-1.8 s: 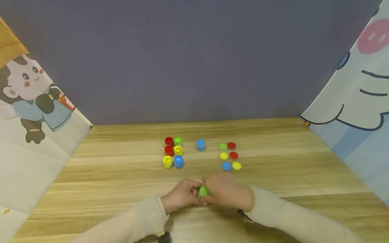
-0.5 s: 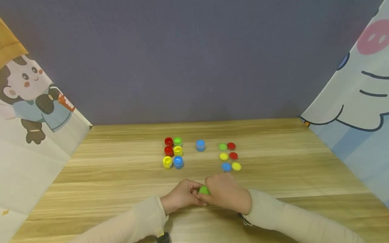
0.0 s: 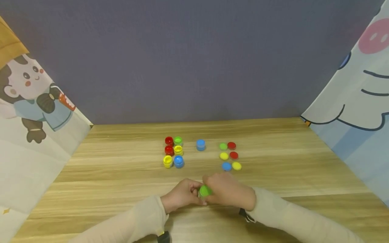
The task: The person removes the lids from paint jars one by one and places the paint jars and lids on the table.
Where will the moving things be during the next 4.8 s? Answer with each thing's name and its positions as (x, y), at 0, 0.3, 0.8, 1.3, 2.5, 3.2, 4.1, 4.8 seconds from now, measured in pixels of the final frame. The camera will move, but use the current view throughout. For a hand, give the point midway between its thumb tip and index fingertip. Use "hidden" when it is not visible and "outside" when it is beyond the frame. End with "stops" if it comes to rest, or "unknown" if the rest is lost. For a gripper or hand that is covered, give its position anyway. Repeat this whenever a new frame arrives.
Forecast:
green paint jar: (204, 195) (204, 195) (204, 194) (200, 188) (180, 174) stops
green jar lid: (205, 191) (205, 190) (207, 186) (217, 182) (230, 177) stops
left hand: (210, 202) (210, 201) (210, 200) (206, 194) (184, 178) (182, 176) (177, 175) (179, 172)
right hand: (208, 198) (208, 197) (210, 192) (219, 184) (233, 181) (222, 169) (203, 147) (203, 148)

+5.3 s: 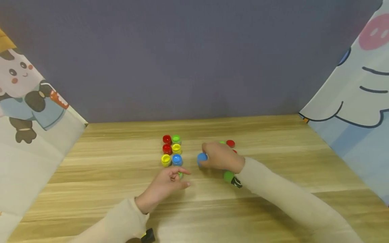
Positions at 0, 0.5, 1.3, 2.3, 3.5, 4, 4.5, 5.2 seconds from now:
blue paint jar: (202, 162) (205, 182) (206, 189) (205, 189) hidden hidden (205, 190) (205, 189)
blue jar lid: (202, 157) (206, 177) (207, 185) stops
left hand: (192, 180) (196, 185) (205, 191) (211, 195) stops
right hand: (205, 161) (208, 183) (209, 190) (208, 194) (204, 191) (207, 190) (205, 192) (208, 189)

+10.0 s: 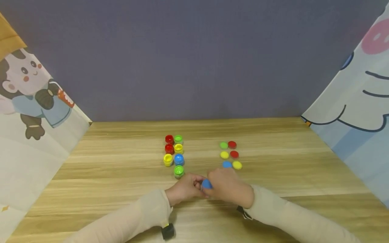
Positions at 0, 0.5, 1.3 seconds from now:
blue jar lid: (207, 184) (210, 179) (244, 175)
left hand: (212, 193) (212, 193) (204, 188)
right hand: (210, 190) (213, 184) (245, 178)

